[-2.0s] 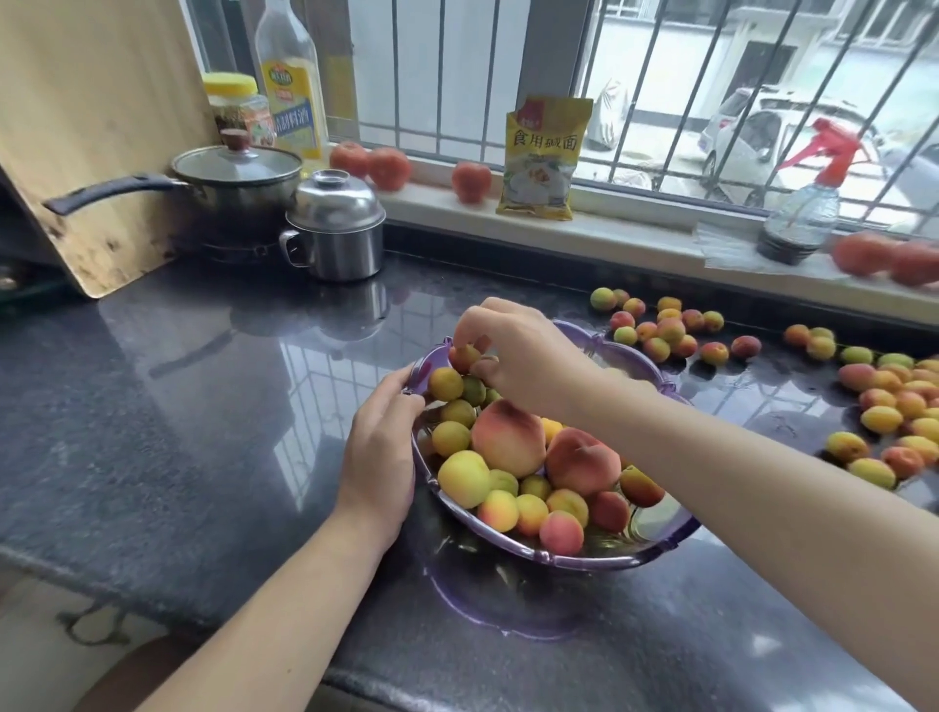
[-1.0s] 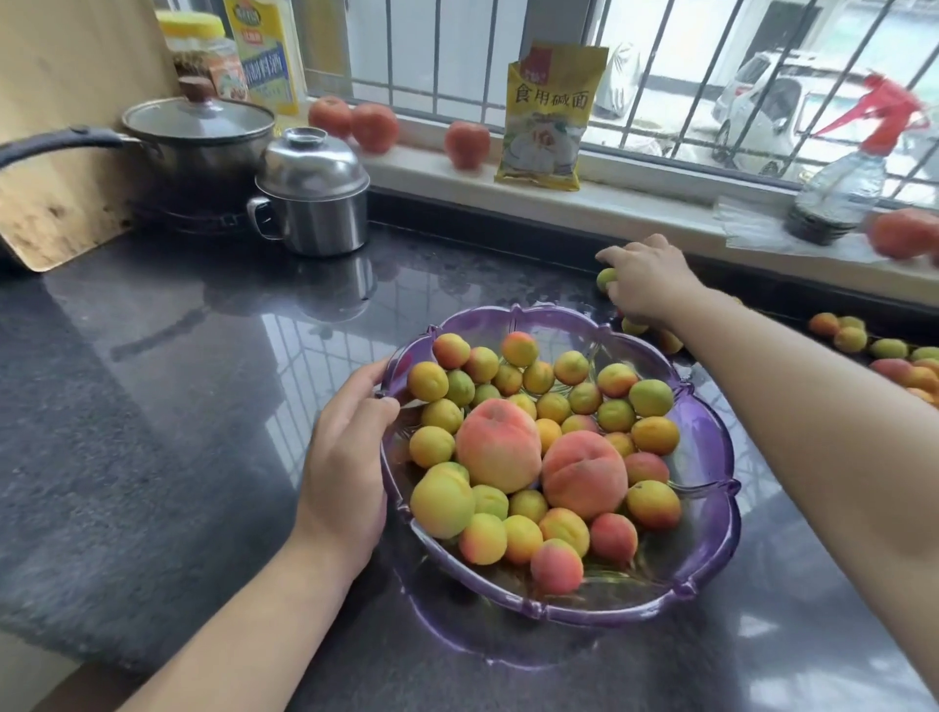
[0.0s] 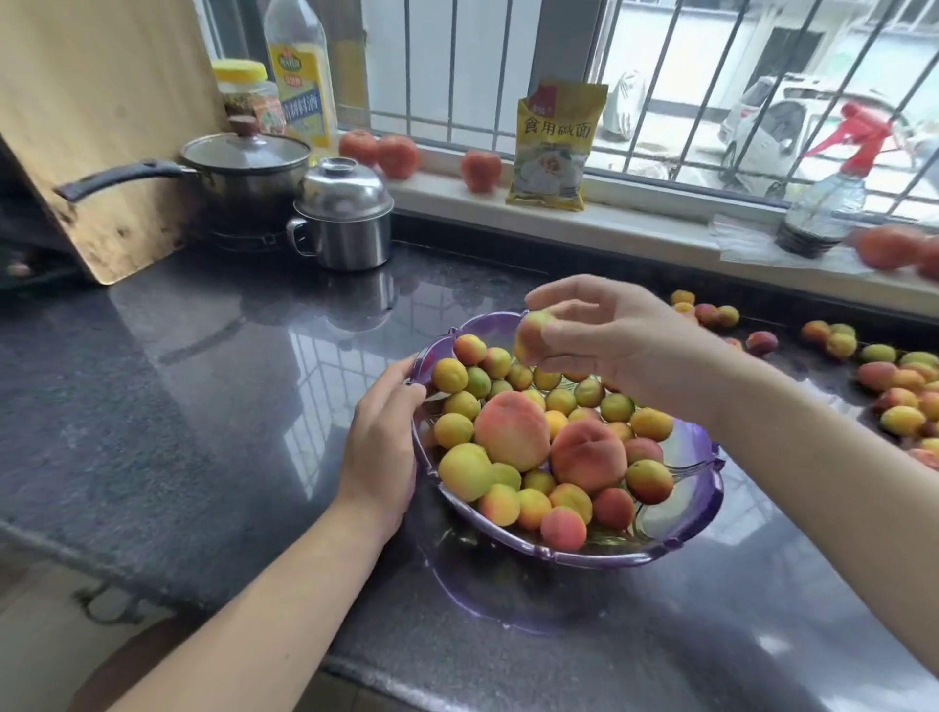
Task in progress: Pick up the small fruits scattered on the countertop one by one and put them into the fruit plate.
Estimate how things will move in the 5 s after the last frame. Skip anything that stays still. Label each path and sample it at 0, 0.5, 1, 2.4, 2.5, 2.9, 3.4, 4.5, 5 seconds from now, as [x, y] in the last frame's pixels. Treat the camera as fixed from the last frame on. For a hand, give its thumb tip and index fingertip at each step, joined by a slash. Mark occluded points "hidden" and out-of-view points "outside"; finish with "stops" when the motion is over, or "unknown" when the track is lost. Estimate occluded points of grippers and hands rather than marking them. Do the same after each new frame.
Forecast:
green apricot with red blush: [536, 335] [436, 392] [445, 377] stops
small yellow-green apricot: [628, 322] [628, 322] [628, 322] [619, 277] [558, 311] [435, 433] [447, 402] stops
left hand: [418, 382]/[453, 361] [402, 364]/[446, 357] [416, 379]/[450, 360] [413, 376]/[451, 358] [413, 376]/[450, 360] [415, 380]/[448, 356] [418, 380]/[453, 358] [429, 348]/[451, 341] [427, 348]/[449, 343]
right hand: [541, 331]/[524, 308] [433, 399]/[426, 372] [502, 320]/[490, 303] [615, 285]/[601, 261] [567, 309]/[541, 291] [444, 410]/[428, 415] [554, 330]/[532, 327] [655, 355]/[664, 329] [672, 336]/[670, 319]

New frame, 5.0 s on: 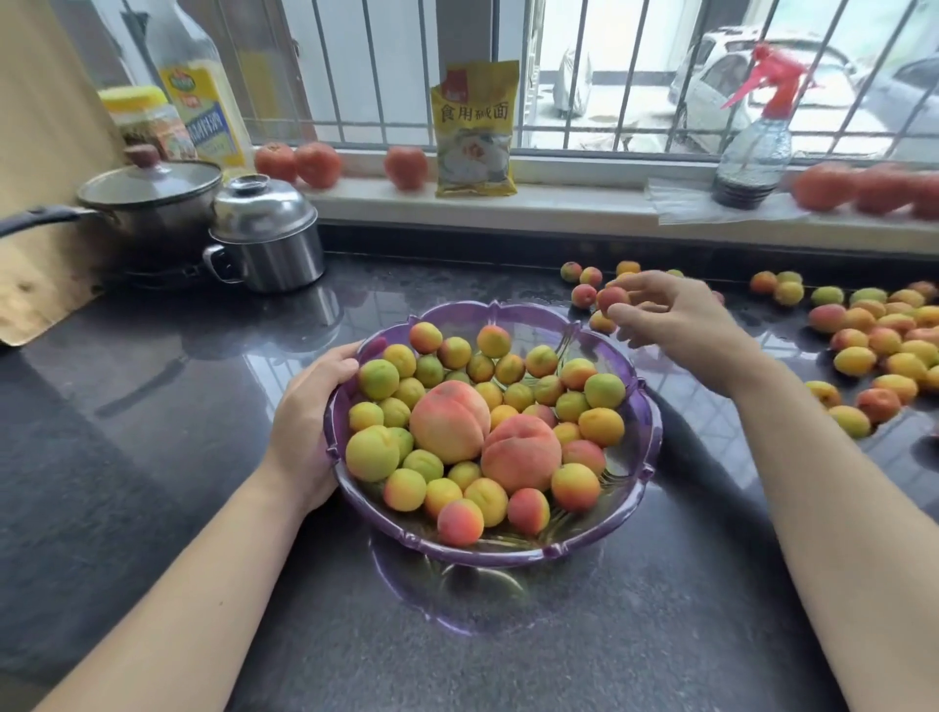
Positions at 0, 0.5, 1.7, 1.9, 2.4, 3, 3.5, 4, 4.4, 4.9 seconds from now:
small red-orange apricot: [612, 301] [519, 325] [503, 393] stops
yellow-green blushed apricot: [602, 321] [602, 321] [602, 321] [602, 321] [603, 323] [561, 276] [541, 396] stops
right hand: [608, 312]/[604, 295] [524, 331]/[495, 312] [519, 364]/[495, 351] [629, 278]/[607, 272] [596, 339]/[592, 311] [561, 287]/[538, 261] [538, 402]/[521, 379] [538, 396]/[522, 378] [684, 290]/[668, 279] [667, 311]/[669, 295]

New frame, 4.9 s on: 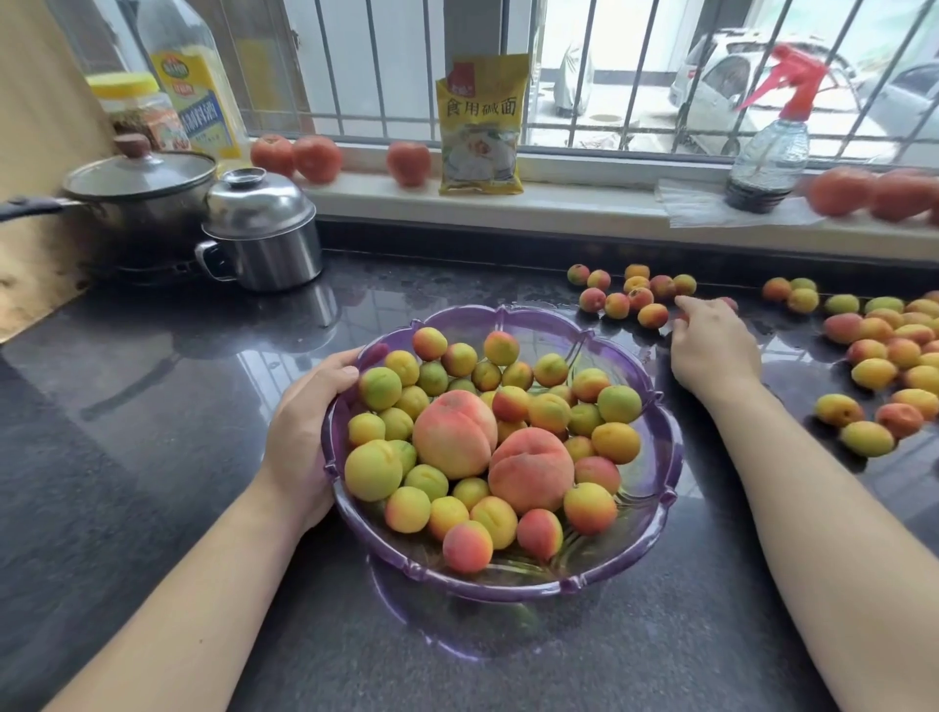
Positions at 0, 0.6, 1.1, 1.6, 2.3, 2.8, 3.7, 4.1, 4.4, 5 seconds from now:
red and yellow apricot: [682, 321] [689, 304] [483, 370] [470, 377] stops
small orange-yellow apricot: [653, 316] [653, 316] [653, 316] [653, 316] [653, 316] [651, 323] [443, 354] [442, 371] stops
right hand: [679, 317]/[680, 300] [674, 300]/[688, 282] [487, 362]/[456, 351] [476, 374]/[449, 361] [651, 312]/[677, 287] [646, 323]/[663, 319] [451, 366]/[423, 341] [452, 360]/[428, 359] [482, 335]/[450, 328] [618, 326]/[625, 295]

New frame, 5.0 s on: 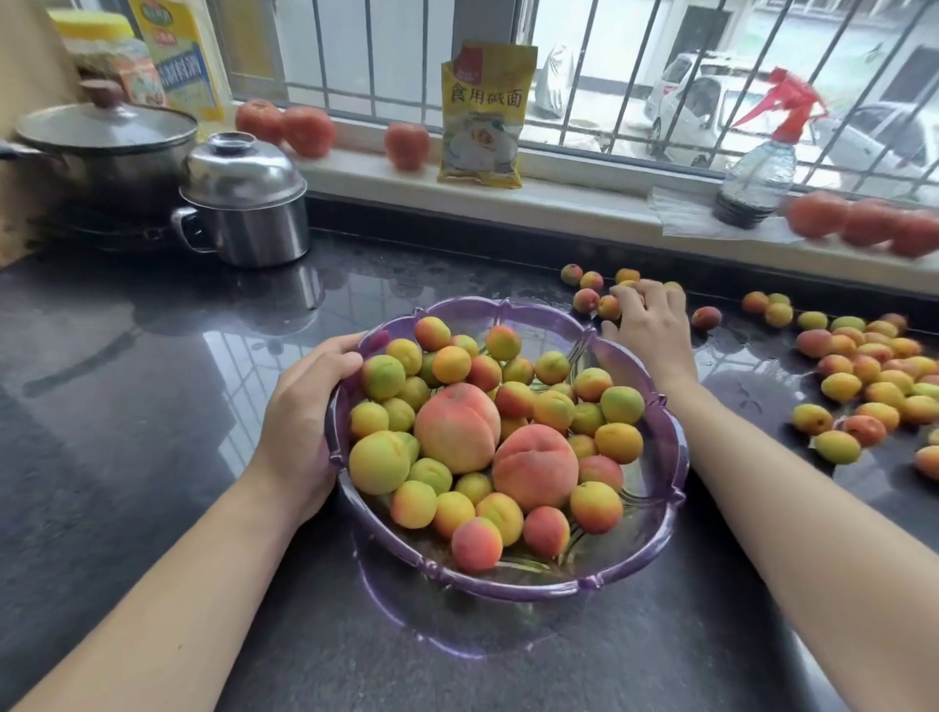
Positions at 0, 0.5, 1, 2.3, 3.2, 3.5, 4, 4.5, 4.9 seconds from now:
small yellow blushed apricot: hidden hidden [645, 272] [416, 401] stops
red and gold apricot: [585, 301] [585, 301] [585, 301] [585, 301] [636, 319] [705, 287] [415, 465] [411, 455] [413, 450]
left hand: [351, 360]/[381, 343] [352, 361]/[383, 345] [358, 358]/[390, 344] [352, 364]/[386, 343] [351, 365]/[380, 350] [348, 418]/[369, 389] [343, 417]/[366, 397] [341, 414]/[365, 395] [345, 417]/[367, 386]
right hand: [611, 328]/[619, 297] [583, 305]/[583, 284] [639, 280]/[642, 254] [652, 310]/[631, 306] [614, 316]/[610, 309] [655, 273]/[653, 255] [405, 461]/[397, 421] [391, 456]/[403, 418] [686, 332]/[666, 328]

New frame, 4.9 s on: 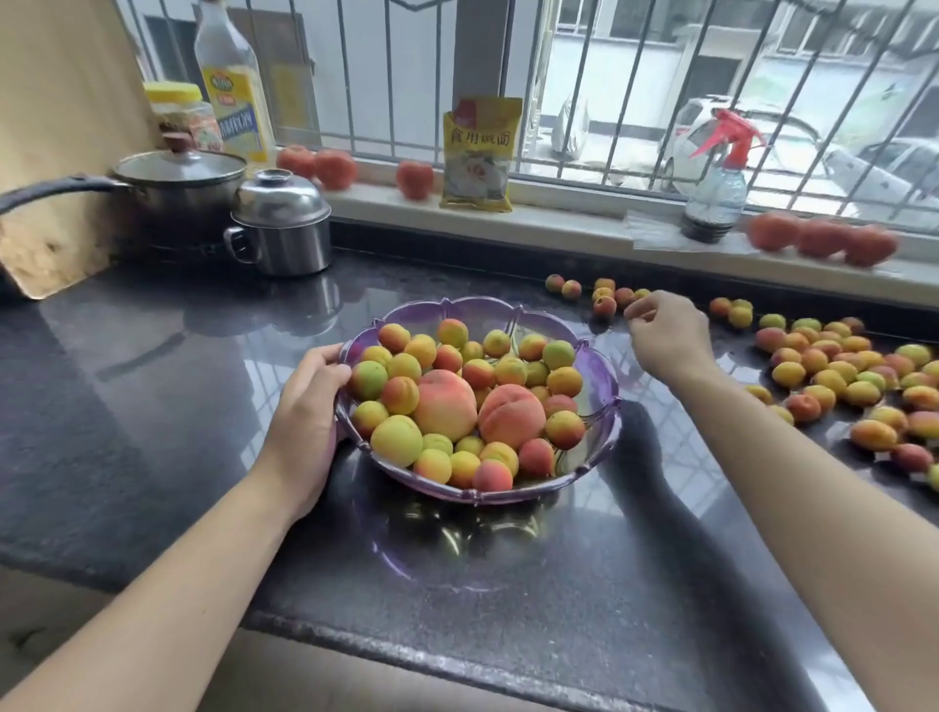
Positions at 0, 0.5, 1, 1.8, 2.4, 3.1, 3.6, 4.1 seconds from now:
red-orange apricot: [605, 307] [607, 303] [611, 298] [431, 414] stops
right hand: [638, 321]/[623, 319] [601, 291]/[619, 298] [602, 292]/[604, 279] [430, 423]/[415, 391] [460, 416]/[429, 381] [563, 299]/[559, 286] [550, 284]/[557, 281] [566, 287]/[568, 276]

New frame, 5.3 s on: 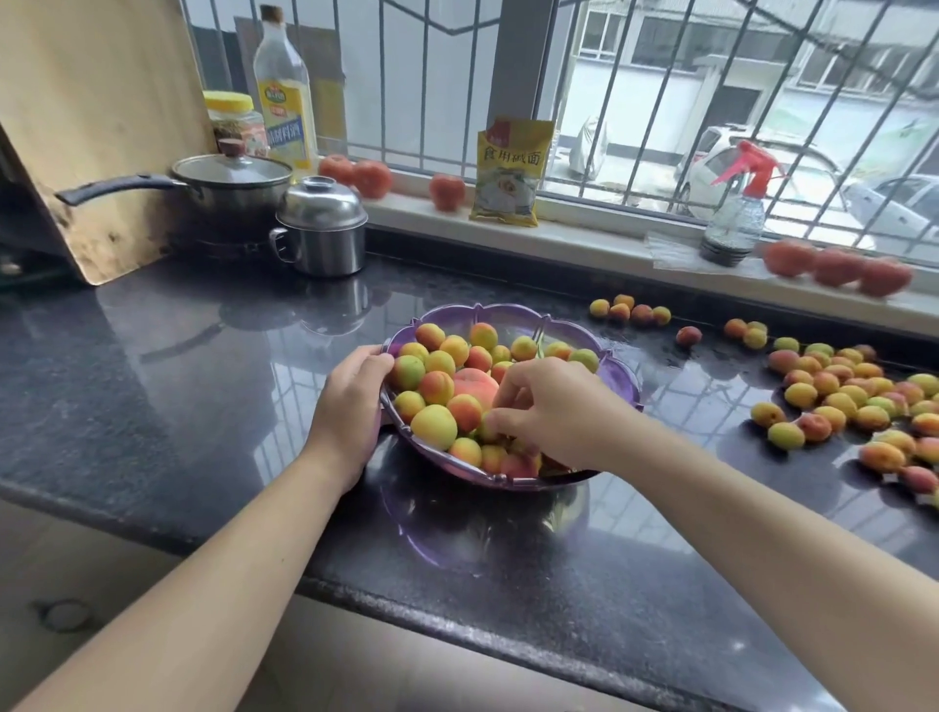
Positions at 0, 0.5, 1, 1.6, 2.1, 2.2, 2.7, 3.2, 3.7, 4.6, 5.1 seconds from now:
dark red and yellow apricot: [688, 336] [688, 336] [688, 336] [687, 336] [635, 319] [602, 338] [527, 428] stops
right hand: [483, 412]/[497, 415] [528, 389]/[511, 398] [691, 384]/[687, 363] [676, 346]/[682, 332] [637, 307]/[628, 300] [599, 325]/[584, 320] [512, 414]/[527, 421] [503, 425]/[506, 425] [503, 410]/[504, 420] [627, 356]/[619, 334] [599, 324]/[587, 308]

